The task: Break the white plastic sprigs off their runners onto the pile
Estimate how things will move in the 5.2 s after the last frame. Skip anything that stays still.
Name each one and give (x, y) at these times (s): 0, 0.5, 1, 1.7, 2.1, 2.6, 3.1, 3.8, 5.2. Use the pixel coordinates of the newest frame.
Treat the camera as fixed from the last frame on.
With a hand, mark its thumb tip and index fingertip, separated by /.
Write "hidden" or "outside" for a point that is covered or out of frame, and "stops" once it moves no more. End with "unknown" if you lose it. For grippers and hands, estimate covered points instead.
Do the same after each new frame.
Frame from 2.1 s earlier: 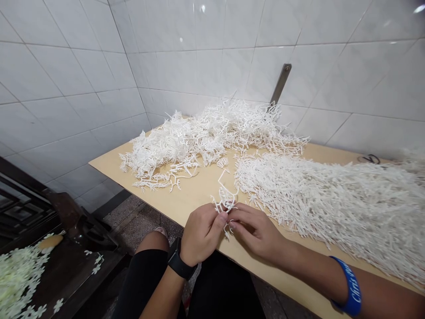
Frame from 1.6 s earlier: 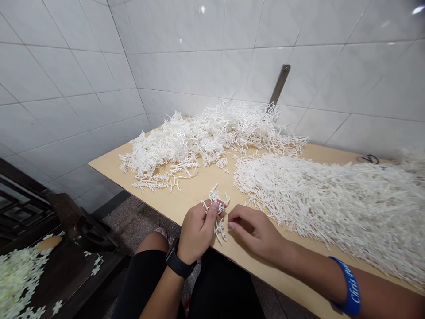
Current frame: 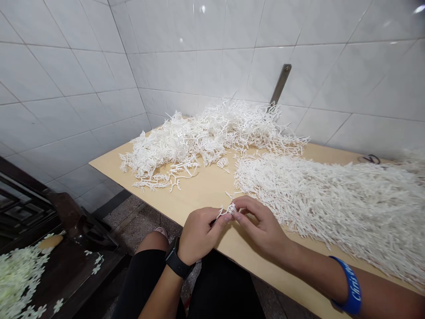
left hand: (229, 214)/(223, 231) (233, 217)/(224, 234) (228, 212)/(232, 217) (228, 212)/(234, 212) (229, 214)/(235, 218) (227, 211)/(229, 222) (228, 211)/(228, 224) stops
right hand: (235, 214)/(230, 214) (236, 213)/(233, 218) (234, 214)/(231, 224) (232, 219)/(228, 227) (231, 219)/(233, 231) (233, 216)/(229, 222) (231, 217)/(235, 230) stops

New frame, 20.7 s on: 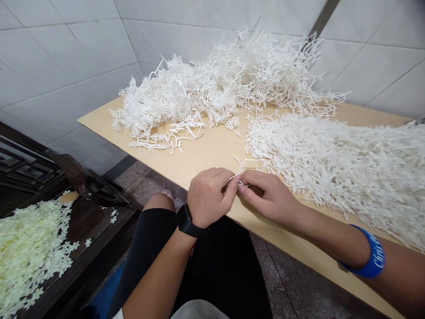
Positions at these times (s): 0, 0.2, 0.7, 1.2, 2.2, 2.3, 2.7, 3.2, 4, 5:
white plastic runner with sprigs: (238, 177) (239, 178) (239, 178) (238, 179) (234, 172) (235, 172) (237, 175) (237, 181) (232, 181) (219, 170)
left hand: (238, 177)/(233, 188) (238, 177)/(233, 188) (238, 177)/(233, 187) (236, 177)/(234, 188) (227, 168)/(227, 182) (228, 168)/(227, 182) (237, 176)/(234, 189) (235, 174)/(232, 191) (231, 172)/(231, 186) (215, 162)/(223, 172)
right hand: (239, 187)/(246, 198) (239, 186)/(246, 198) (239, 186)/(246, 198) (239, 186)/(242, 196) (273, 169)/(256, 166) (278, 173)/(257, 163) (241, 182)/(238, 174) (234, 186)/(237, 188) (232, 197)/(234, 199) (260, 175)/(245, 166)

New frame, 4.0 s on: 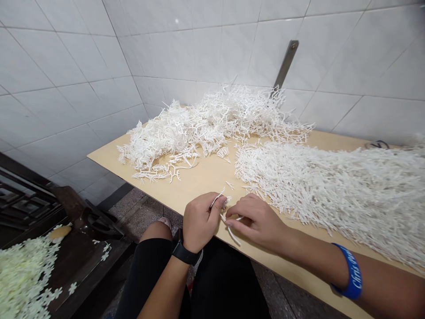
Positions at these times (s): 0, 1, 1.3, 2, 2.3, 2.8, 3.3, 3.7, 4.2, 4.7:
white plastic runner with sprigs: (224, 205) (212, 195) (212, 192) (216, 194) (217, 193) (219, 194) (220, 194) (220, 194) (221, 196) (222, 198)
left hand: (223, 197)/(224, 210) (208, 189)/(216, 198) (208, 189)/(217, 191) (213, 191)/(220, 194) (215, 192)/(220, 197) (216, 192)/(221, 199) (217, 193)/(221, 201) (217, 194)/(221, 203) (219, 195)/(222, 204) (221, 196)/(224, 205)
right hand: (225, 221)/(228, 222) (247, 198)/(233, 192) (252, 199)/(236, 194) (232, 207)/(222, 206) (235, 206)/(226, 209) (238, 203)/(227, 203) (236, 203)/(227, 205) (236, 206)/(227, 210) (234, 210)/(225, 215) (233, 211)/(225, 215)

